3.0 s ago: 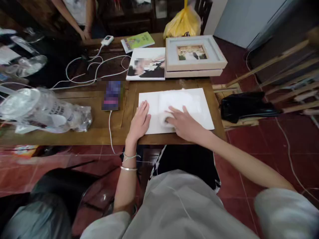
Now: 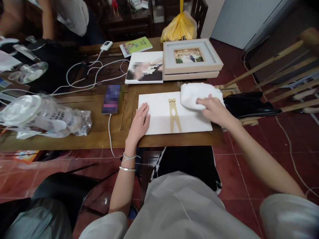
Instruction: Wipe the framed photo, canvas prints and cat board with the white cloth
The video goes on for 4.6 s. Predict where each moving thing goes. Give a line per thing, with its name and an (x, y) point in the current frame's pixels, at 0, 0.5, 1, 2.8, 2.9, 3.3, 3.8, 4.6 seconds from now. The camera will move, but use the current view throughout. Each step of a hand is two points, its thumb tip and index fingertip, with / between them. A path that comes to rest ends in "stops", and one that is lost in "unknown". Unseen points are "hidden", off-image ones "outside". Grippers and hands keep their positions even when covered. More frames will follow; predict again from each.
white cloth: (201, 96) (199, 105) (201, 110) hidden (196, 94) (205, 126) (178, 97) (175, 93)
right hand: (206, 110)/(195, 110) (206, 119)/(196, 121) (206, 128)/(193, 127) unknown

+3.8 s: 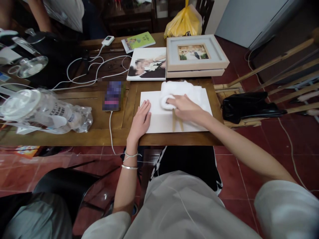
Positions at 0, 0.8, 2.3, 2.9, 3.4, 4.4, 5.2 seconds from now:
white cloth: (181, 95) (178, 92) (173, 121) (153, 91) (204, 101) (202, 100) (197, 86)
right hand: (180, 109)/(168, 108) (175, 103)/(163, 103) (169, 134)/(160, 134) (148, 96)/(140, 95) (209, 118)/(200, 119) (209, 117)/(203, 117) (199, 88)/(194, 90)

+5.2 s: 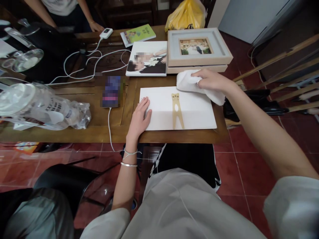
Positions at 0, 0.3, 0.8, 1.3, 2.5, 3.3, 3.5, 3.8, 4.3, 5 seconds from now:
white cloth: (198, 82) (204, 104) (201, 100) (184, 112) (183, 132) (173, 128) (174, 130) (172, 94) (170, 130) (153, 88)
left hand: (150, 110)/(152, 100) (150, 110)/(152, 100) (150, 110)/(152, 99) (150, 110)/(152, 100) (150, 110)/(153, 100) (147, 110)/(153, 98) (147, 110)/(153, 99) (148, 109)/(153, 100) (141, 104)/(147, 96) (149, 111)/(152, 101)
right hand: (200, 84)/(195, 87) (211, 118)/(207, 118) (204, 111)/(199, 109) (183, 129)/(167, 127) (182, 151)/(165, 149) (163, 143)/(154, 142) (168, 143)/(157, 144) (168, 108)/(156, 105) (165, 144)/(155, 146) (147, 91)/(138, 92)

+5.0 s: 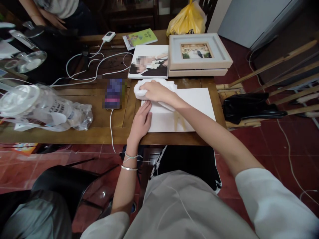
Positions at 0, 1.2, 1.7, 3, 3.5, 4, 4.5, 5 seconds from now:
white cloth: (156, 90) (201, 89) (211, 122) (186, 110) (181, 94) (179, 115) (172, 100) (174, 116)
right hand: (150, 93)/(141, 94) (204, 95)/(201, 97) (219, 142)/(206, 142) (188, 125)/(173, 125) (179, 107)/(169, 108) (178, 129)/(164, 128) (168, 116)/(158, 114) (171, 129)/(160, 128)

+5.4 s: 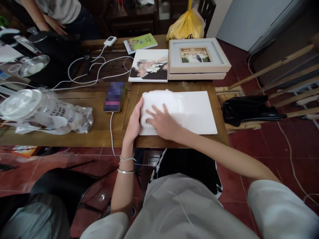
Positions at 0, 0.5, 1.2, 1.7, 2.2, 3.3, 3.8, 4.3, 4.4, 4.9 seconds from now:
white cloth: (159, 107) (177, 101) (195, 90) (212, 132) (200, 90) (203, 94) (206, 119) (203, 97) (205, 109) (204, 98)
left hand: (138, 108)/(145, 98) (152, 115)/(154, 106) stops
right hand: (157, 124)/(147, 122) (176, 115)/(165, 114) (193, 94)/(186, 96) (221, 151)/(210, 155) (205, 98)/(203, 98) (205, 109)/(203, 108) (217, 135)/(212, 137) (204, 112)/(197, 113) (209, 126)/(200, 126) (206, 110)/(206, 110)

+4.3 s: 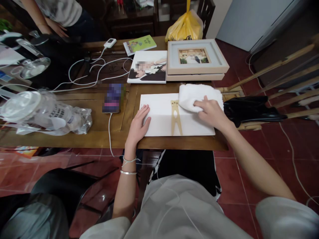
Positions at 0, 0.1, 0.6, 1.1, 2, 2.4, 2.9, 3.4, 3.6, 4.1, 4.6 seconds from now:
white cloth: (200, 98) (203, 110) (202, 99) (207, 123) (202, 104) (207, 129) (198, 92) (207, 131) (200, 105) (203, 112) (201, 104)
right hand: (202, 114)/(195, 114) (207, 128)/(198, 128) (204, 111)/(203, 111) (213, 141)/(202, 142) (205, 120)/(200, 120) (219, 148)/(214, 150) (199, 105)/(196, 104) (220, 150)/(212, 152) (207, 117)/(206, 117) (207, 129)/(201, 130) (205, 113)/(203, 112)

